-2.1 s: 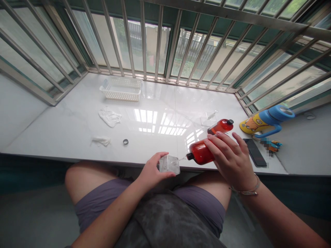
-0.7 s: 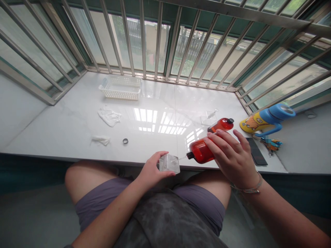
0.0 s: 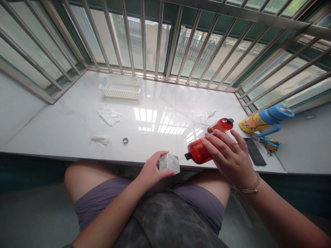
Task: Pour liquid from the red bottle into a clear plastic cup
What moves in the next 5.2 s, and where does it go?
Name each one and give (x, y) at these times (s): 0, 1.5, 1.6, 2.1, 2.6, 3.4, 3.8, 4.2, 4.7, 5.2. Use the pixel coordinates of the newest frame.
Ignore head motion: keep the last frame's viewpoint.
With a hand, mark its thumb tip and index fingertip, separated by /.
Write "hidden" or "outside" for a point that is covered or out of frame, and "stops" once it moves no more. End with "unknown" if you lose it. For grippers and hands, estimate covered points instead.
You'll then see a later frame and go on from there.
red bottle: (202, 151) (191, 152) (191, 152) (190, 152) (188, 156) (212, 151) (213, 145) stops
clear square plastic container: (169, 163) (169, 164) (169, 164) (169, 164) (168, 164) (162, 136) stops
crumpled white wipe: (109, 115) (109, 115) (109, 115) (109, 115) (109, 115) (109, 115) (109, 115) (112, 117) (124, 139) (172, 159)
right hand: (212, 148)/(201, 140) (199, 151)/(187, 146) (198, 151)/(187, 147) (197, 151)/(184, 147) (194, 156)/(187, 146) (203, 154)/(217, 145) (203, 146)/(218, 140) stops

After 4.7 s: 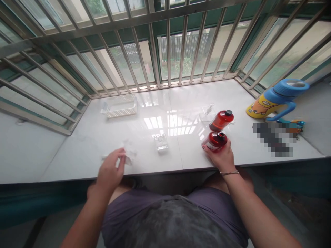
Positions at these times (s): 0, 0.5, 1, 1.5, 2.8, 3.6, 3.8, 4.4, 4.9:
crumpled white wipe: (126, 155) (177, 165) (185, 162) (188, 162) (178, 130) (185, 119) (190, 123) (195, 160) (144, 125)
left hand: (124, 156)/(125, 154) (172, 173)/(177, 160) (182, 171)/(185, 159) (188, 171)/(189, 159) (181, 138)/(182, 130) (185, 127)/(190, 122) (189, 131)/(194, 126) (193, 155)/(197, 153) (142, 128)/(143, 123)

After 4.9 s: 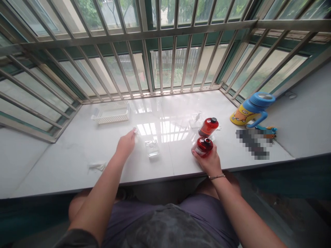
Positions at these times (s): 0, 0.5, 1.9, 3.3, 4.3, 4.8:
crumpled white wipe: (136, 132) (148, 130) (148, 127) (100, 144) stops
left hand: (134, 135)/(135, 130) (148, 135)/(150, 133) (146, 134)/(150, 134) (156, 155)/(151, 139) (105, 146)/(103, 145) (121, 142)/(119, 138)

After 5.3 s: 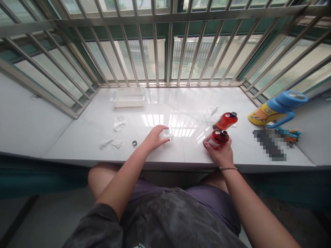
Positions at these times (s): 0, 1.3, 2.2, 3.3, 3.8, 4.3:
small black bottle cap: (134, 143) (134, 143) (180, 162) (227, 131) (222, 131) (224, 133)
left hand: (169, 139)/(169, 129) (130, 135)/(126, 130) (181, 166)/(186, 159) (223, 152)/(216, 124) (225, 146)/(225, 124) (227, 146)/(225, 123)
right hand: (206, 144)/(223, 136) (205, 144)/(223, 136) (191, 166)/(189, 160) (227, 133)/(227, 129) (224, 135)/(220, 129) (229, 139)/(235, 130)

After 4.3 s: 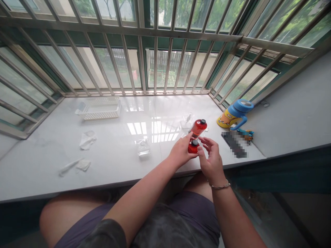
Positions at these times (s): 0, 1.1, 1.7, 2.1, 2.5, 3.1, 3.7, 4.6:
red bottle: (193, 147) (193, 147) (184, 138) stops
clear square plastic container: (143, 147) (143, 147) (143, 147) (143, 147) (143, 147) (143, 147) (142, 147) (152, 163)
small black bottle cap: (195, 143) (194, 143) (189, 131) stops
white pump head with tube: (68, 167) (68, 167) (68, 167) (62, 170) (96, 152) (141, 139) (142, 142) (154, 156)
left hand: (199, 154)/(196, 132) (198, 154)/(193, 131) (102, 161)/(105, 154) (64, 171)/(62, 168) (97, 155)/(97, 149) (131, 142)/(141, 142) (144, 155)/(140, 135) (156, 167)/(152, 150)
right hand: (199, 148)/(204, 139) (194, 150)/(203, 139) (185, 141)/(195, 127) (182, 160)/(188, 147) (178, 167)/(180, 156) (171, 174)/(171, 163) (171, 174)/(170, 164) (157, 175)/(160, 167)

